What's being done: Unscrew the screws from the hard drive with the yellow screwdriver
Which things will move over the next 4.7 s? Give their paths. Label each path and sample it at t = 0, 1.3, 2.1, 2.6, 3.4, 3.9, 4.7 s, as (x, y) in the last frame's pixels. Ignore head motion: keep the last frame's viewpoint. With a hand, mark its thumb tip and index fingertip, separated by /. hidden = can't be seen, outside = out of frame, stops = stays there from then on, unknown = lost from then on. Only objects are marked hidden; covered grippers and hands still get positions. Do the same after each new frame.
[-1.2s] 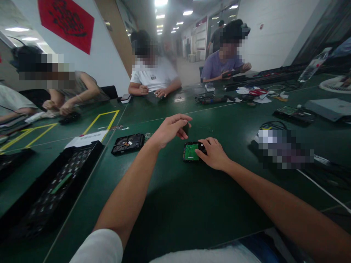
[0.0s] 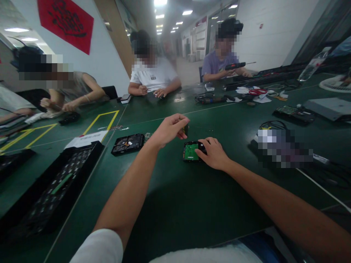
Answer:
left hand: (190, 120)/(189, 123) (188, 119)/(189, 124) (192, 121)/(189, 123) (189, 119)/(188, 123) (189, 119)/(189, 123) (189, 120)/(187, 124) (192, 121)/(182, 125)

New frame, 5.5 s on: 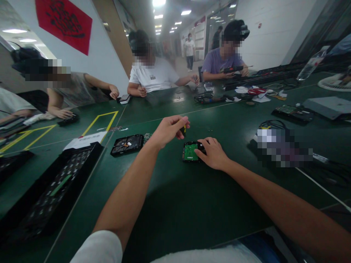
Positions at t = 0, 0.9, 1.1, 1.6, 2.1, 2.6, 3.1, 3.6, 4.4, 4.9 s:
left hand: (189, 117)/(190, 125) (189, 120)/(191, 122) (190, 122)/(185, 124) (189, 118)/(192, 122) (192, 122)/(188, 124) (193, 123)/(188, 124) (188, 119)/(193, 124) (191, 120)/(192, 124) stops

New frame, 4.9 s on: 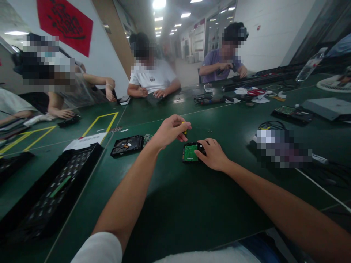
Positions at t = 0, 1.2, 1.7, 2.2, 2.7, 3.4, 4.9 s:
left hand: (192, 123)/(187, 124) (187, 120)/(187, 124) (191, 122)/(188, 126) (190, 120)/(187, 125) (191, 122)/(188, 127) (193, 125)/(185, 126) (185, 119)/(188, 125)

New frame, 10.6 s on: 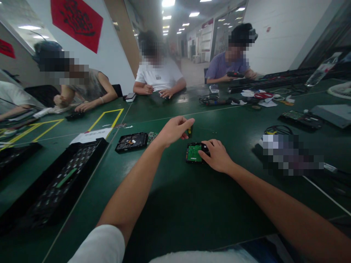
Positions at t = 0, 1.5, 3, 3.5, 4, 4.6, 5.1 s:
right hand: (200, 150)/(201, 142) (200, 150)/(202, 142) (199, 151)/(201, 143) (201, 148)/(201, 142) (219, 138)/(220, 133) (218, 134)/(217, 133) (218, 135)/(217, 135)

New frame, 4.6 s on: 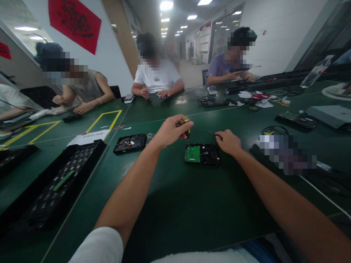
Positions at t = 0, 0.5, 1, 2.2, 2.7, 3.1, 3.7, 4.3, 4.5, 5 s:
yellow and black screwdriver: (188, 129) (189, 130) (191, 132) (191, 132) (191, 131) (191, 132) (191, 132) (201, 132) (205, 132) (216, 127)
left hand: (194, 123)/(192, 125) (195, 124)/(192, 126) (197, 127)/(195, 128) (196, 127)/(196, 127) (197, 127)/(197, 127) (197, 128)/(196, 127) (198, 127)/(197, 127) (209, 135)/(210, 131) (205, 135)/(205, 123) (196, 169)/(196, 141)
right hand: (217, 135)/(215, 134) (216, 136)/(215, 136) (216, 138)/(216, 139) (198, 151)/(198, 153) (200, 151)/(199, 152) (200, 153)/(199, 153) (202, 148)/(201, 149) (202, 142)/(203, 137) (206, 139)/(206, 135) (212, 135)/(219, 118)

